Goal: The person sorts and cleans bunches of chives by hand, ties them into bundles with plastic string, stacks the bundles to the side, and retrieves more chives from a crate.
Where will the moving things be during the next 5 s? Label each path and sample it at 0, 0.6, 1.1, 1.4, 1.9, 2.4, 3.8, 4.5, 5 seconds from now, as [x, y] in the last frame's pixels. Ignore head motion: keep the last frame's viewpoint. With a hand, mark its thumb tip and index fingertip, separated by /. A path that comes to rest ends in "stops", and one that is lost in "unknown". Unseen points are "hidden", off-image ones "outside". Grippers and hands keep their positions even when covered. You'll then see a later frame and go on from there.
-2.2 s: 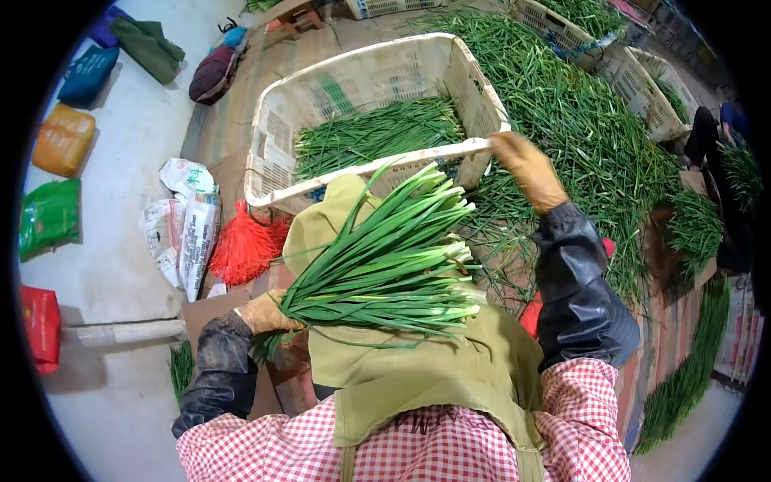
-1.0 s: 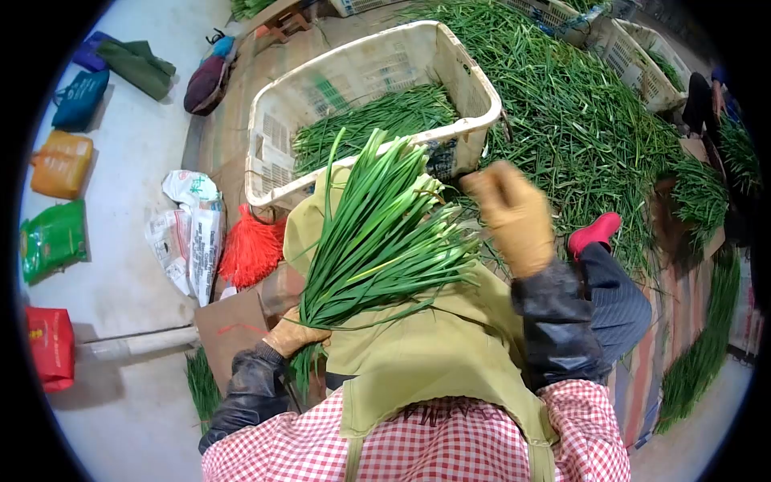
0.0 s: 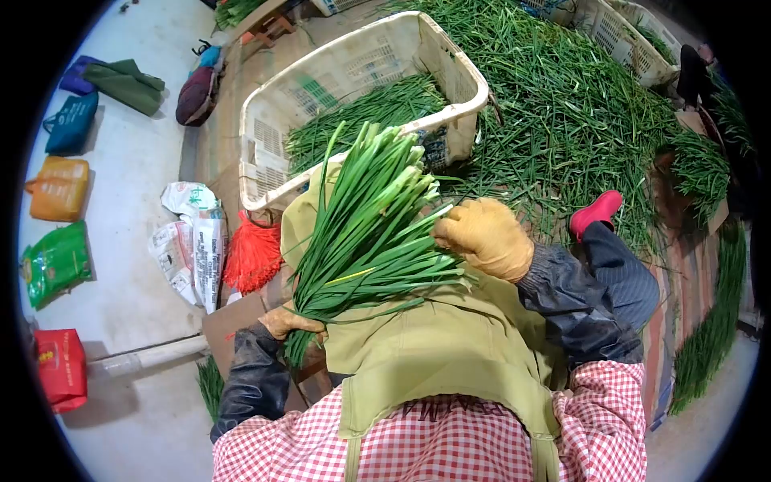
bunch of green chives: [361, 235] [359, 237] [355, 235] [351, 240] [340, 240] [352, 242] [351, 243] [350, 244] [342, 249]
right hand: [447, 242]/[445, 234] [417, 188]/[416, 185] [452, 173]/[452, 183] [558, 161]/[566, 154] [350, 218]/[352, 211] [376, 202]/[388, 210] [401, 157]/[403, 159] [434, 214]/[440, 211] [381, 302]/[375, 296]

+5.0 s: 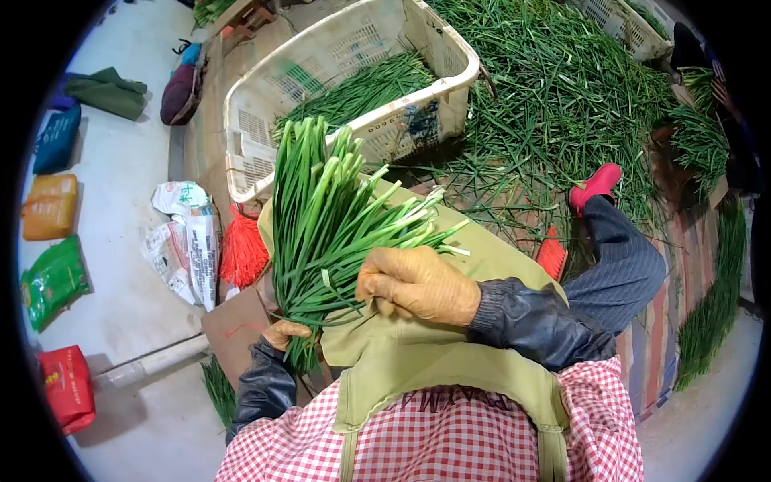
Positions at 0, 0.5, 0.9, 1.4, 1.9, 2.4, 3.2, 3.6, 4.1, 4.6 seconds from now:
bunch of green chives: [335, 235] [316, 245] [321, 245] [329, 235] [335, 241] [326, 246] [330, 239] stops
left hand: [307, 331]/[320, 314] [304, 338]/[316, 323] [305, 338]/[314, 324] [314, 339]/[316, 314] [316, 339]/[316, 313] [312, 348]/[310, 305] [316, 351]/[309, 307] [316, 348]/[313, 319] [307, 340]/[313, 321] [303, 335]/[311, 324]
right hand: [378, 289]/[372, 282] [413, 206]/[412, 195] [451, 227]/[452, 212] [425, 276]/[430, 262] [434, 138]/[445, 123] [467, 87]/[474, 90] [287, 376]/[281, 366] [493, 56]/[499, 50] [380, 95]/[375, 104] [346, 171]/[345, 159]

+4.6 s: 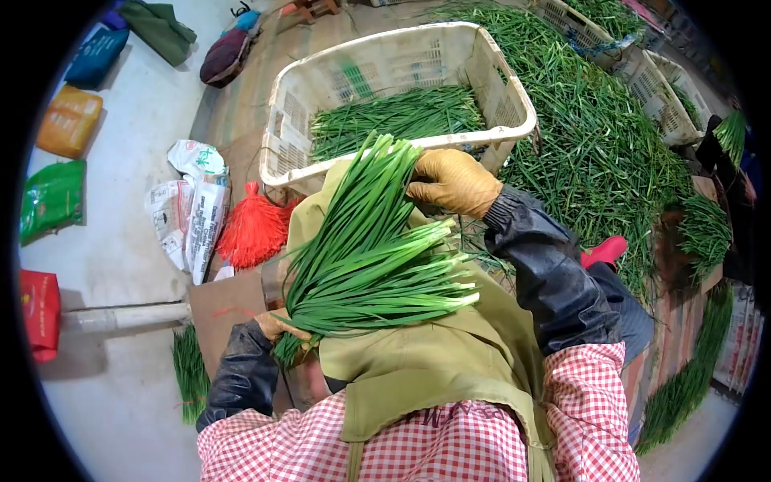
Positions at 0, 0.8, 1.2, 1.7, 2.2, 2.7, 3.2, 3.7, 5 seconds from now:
bunch of green chives: [361, 251] [363, 249] [360, 251] [348, 251] [344, 248] [341, 245] [347, 250] [343, 252] [354, 248]
right hand: [411, 191]/[409, 179] [416, 161]/[418, 158] [537, 114]/[544, 107] [433, 143]/[434, 145] [401, 213]/[400, 208] [418, 234]/[421, 221] [398, 218]/[402, 203] [416, 192]/[418, 183] [444, 254]/[439, 239]

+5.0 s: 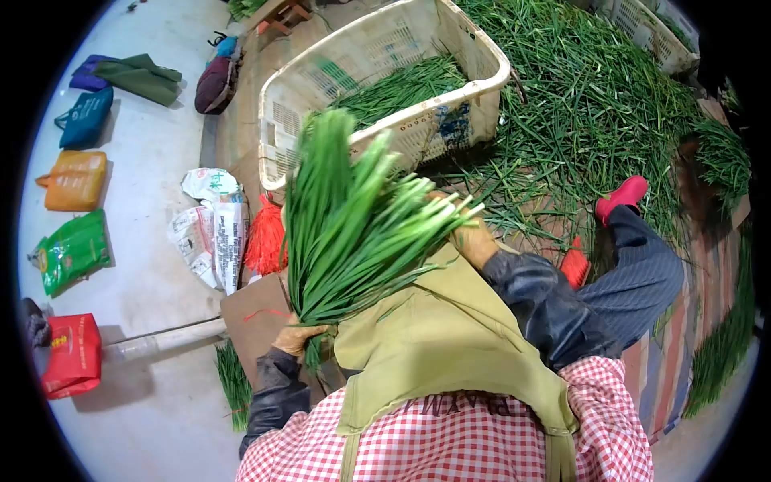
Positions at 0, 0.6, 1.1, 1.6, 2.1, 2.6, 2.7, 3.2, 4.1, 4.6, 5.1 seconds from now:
bunch of green chives: [352, 231] [421, 222] [433, 258] [427, 256] [463, 270] [436, 269] [439, 268] [468, 277] [462, 268] [449, 263] [448, 259]
left hand: [325, 327]/[324, 307] [282, 303]/[291, 251] [338, 355]/[342, 300] [334, 185]/[326, 166] [393, 215]/[391, 199] [337, 139]/[329, 101] [361, 165]/[403, 147] [413, 258]/[449, 265] [401, 247]/[441, 248] [384, 249]/[425, 241] [386, 245]/[427, 237]
right hand: [443, 221]/[436, 207] [444, 154]/[417, 146] [454, 139]/[426, 128] [465, 121]/[425, 117] [472, 138]/[437, 140] [445, 120]/[397, 142] [445, 113]/[381, 136] [536, 177]/[489, 157] [570, 279]/[568, 263] [621, 179]/[613, 193] [613, 208]/[613, 185]

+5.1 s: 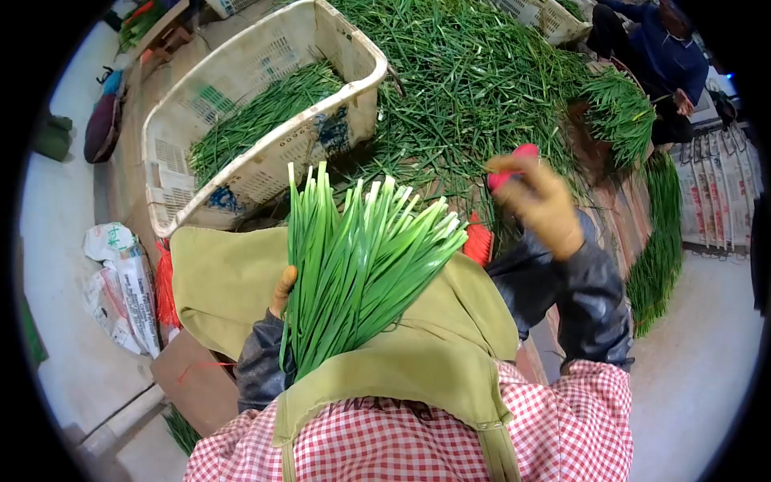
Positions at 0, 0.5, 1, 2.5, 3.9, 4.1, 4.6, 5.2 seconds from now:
bunch of green chives: [352, 268] [357, 272] [354, 270] [329, 265] [445, 49] [229, 148] [320, 310] [340, 301]
left hand: [288, 270]/[326, 251] [289, 272]/[327, 255] [289, 275]/[327, 259] [325, 297]/[333, 239] [485, 7]/[470, 5] [258, 125]/[301, 72] [314, 327]/[320, 290] [348, 323]/[336, 280]
right hand: [508, 181]/[505, 160] [489, 185]/[482, 178] [396, 203]/[396, 196] [373, 240]/[343, 223] [487, 23]/[440, 17] [271, 164]/[262, 143] [423, 239]/[422, 211] [341, 200]/[337, 177]

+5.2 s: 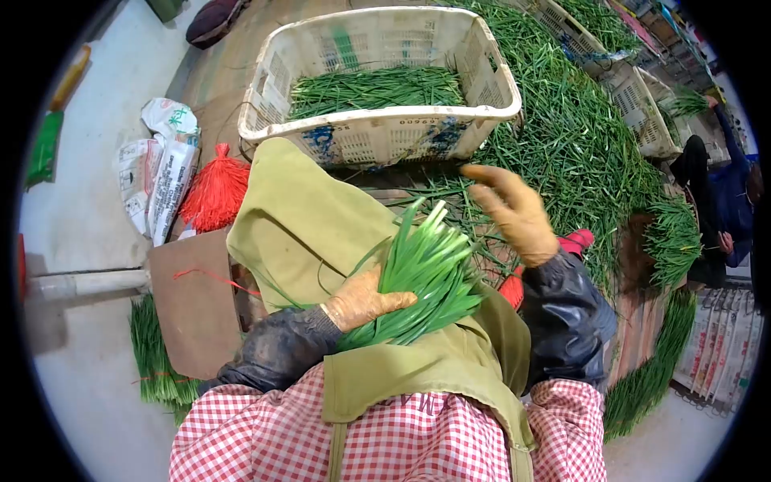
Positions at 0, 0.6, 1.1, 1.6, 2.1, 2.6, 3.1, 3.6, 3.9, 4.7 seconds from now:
bunch of green chives: [412, 280] [413, 291] [413, 286] [395, 280] [390, 274] [391, 276] [392, 278] [397, 277] [395, 280] [436, 272]
left hand: [415, 301]/[414, 260] [404, 295]/[406, 271] [398, 304]/[402, 268] [326, 265]/[346, 268] [325, 269]/[345, 275] [320, 269]/[335, 276] [330, 273]/[350, 276] [328, 269]/[336, 278] [340, 269]/[360, 272] [398, 277]/[381, 238]
right hand: [475, 196]/[474, 176] [505, 164]/[482, 170] [475, 259]/[475, 263] [521, 252]/[505, 256] [447, 237]/[443, 231] [588, 186]/[584, 186] [431, 212]/[424, 215] [472, 218]/[460, 213] [487, 208]/[479, 209] [511, 178]/[435, 165]

